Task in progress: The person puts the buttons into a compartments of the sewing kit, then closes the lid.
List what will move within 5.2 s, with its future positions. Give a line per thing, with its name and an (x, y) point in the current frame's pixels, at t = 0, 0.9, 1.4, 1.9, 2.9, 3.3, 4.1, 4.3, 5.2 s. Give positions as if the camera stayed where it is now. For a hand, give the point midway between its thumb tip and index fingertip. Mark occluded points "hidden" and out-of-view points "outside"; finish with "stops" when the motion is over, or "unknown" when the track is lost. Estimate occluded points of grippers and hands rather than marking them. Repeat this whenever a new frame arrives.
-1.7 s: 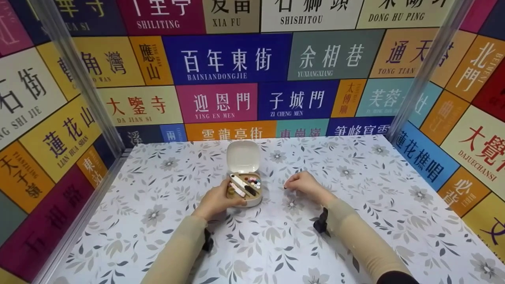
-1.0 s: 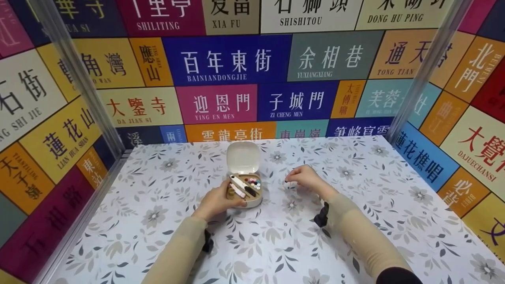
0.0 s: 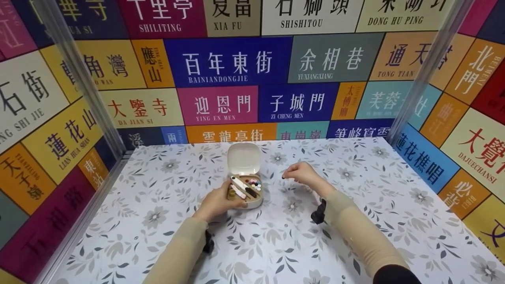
small dark button: (283, 177) (275, 176) (271, 177) (266, 176) (259, 176) (255, 175) (250, 177) (249, 178) hidden
right hand: (288, 172) (280, 171) (276, 171) (271, 171) (265, 172) (261, 171) stops

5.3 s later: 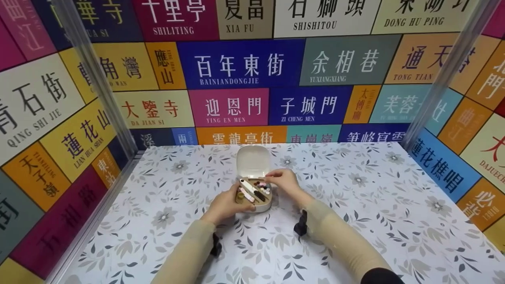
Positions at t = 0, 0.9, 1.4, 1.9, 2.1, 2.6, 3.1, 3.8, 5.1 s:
white sewing kit lid: (253, 161) (253, 161) (253, 161) (253, 161) (253, 161) (255, 162) (253, 163) (254, 166) (255, 190)
left hand: (252, 189) (255, 190) (251, 181) (243, 149) (245, 148) (247, 148) (245, 148) (248, 156) (253, 194)
right hand: (270, 174) (275, 186) stops

